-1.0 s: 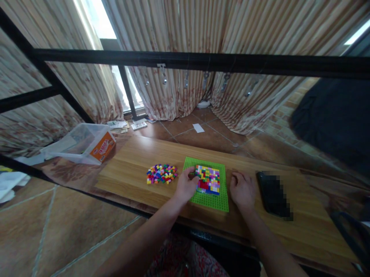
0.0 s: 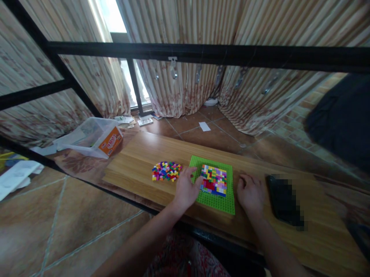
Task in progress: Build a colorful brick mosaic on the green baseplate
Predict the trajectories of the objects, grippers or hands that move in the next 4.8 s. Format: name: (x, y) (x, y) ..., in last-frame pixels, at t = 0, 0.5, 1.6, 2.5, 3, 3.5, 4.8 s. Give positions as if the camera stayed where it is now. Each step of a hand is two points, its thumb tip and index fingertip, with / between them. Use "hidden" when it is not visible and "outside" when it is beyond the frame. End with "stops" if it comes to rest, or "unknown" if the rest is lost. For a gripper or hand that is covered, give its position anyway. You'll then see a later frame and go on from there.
left hand: (200, 179)/(197, 171) (162, 176)/(162, 171) (198, 185)/(205, 180) (198, 182)/(206, 174) (202, 181)/(203, 176) (199, 179)/(203, 179) (202, 173)/(203, 172)

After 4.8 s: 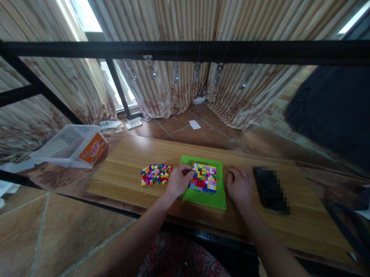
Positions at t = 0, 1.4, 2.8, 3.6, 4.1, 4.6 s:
left hand: (192, 172)/(194, 171) (162, 186)/(163, 185) (172, 181)/(176, 181) (201, 180)/(204, 183) (199, 182)/(202, 181) (199, 178)/(201, 179)

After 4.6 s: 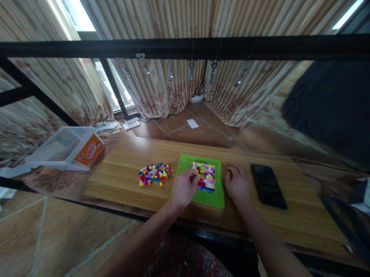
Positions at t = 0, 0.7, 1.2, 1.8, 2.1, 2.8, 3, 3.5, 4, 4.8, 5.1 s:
left hand: (197, 177)/(199, 178) (196, 177)/(198, 180) (185, 174)/(189, 177) (159, 187)/(162, 185) (161, 185)/(163, 186) (193, 178)/(197, 178) (195, 178)/(197, 180) (196, 176)/(197, 178) (193, 177)/(196, 177) (192, 186)/(198, 177) (192, 185)/(198, 177)

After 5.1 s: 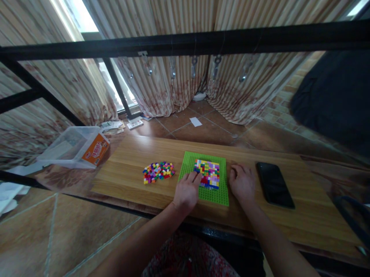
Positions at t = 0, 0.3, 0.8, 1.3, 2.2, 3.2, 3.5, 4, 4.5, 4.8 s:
left hand: (196, 183)/(202, 175) (194, 185)/(200, 174) (157, 182)/(160, 178) (162, 181)/(165, 178) (166, 184)/(166, 180) (193, 178)/(197, 180) (199, 179)/(202, 178) (198, 178)/(201, 173) (200, 175)/(201, 171) (199, 175)/(201, 170)

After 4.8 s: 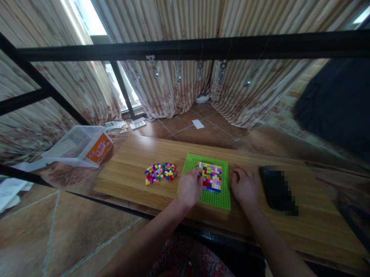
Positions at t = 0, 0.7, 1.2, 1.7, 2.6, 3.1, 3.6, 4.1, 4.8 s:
small dark red brick: hidden hidden hidden hidden hidden hidden hidden (184, 175) (193, 175)
left hand: (201, 177)/(203, 172) (200, 177)/(203, 177) (180, 183)/(184, 182) (170, 179)/(171, 178) (178, 180)/(181, 181) (176, 180)/(180, 179) (172, 178)/(175, 176) (185, 177)/(189, 176) (198, 178)/(203, 179)

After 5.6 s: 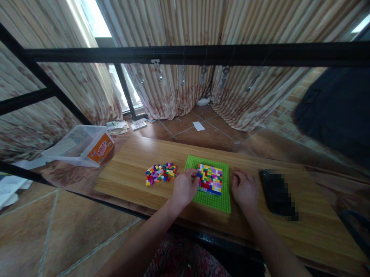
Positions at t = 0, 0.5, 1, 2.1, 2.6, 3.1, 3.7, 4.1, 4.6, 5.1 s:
left hand: (197, 178)/(199, 174) (200, 177)/(198, 173) (200, 176)/(198, 174) (174, 178)/(174, 179) (179, 180)/(186, 179) (194, 178)/(200, 180) (196, 178)/(201, 181) (197, 178)/(201, 181) (197, 177)/(201, 178) (199, 177)/(202, 175)

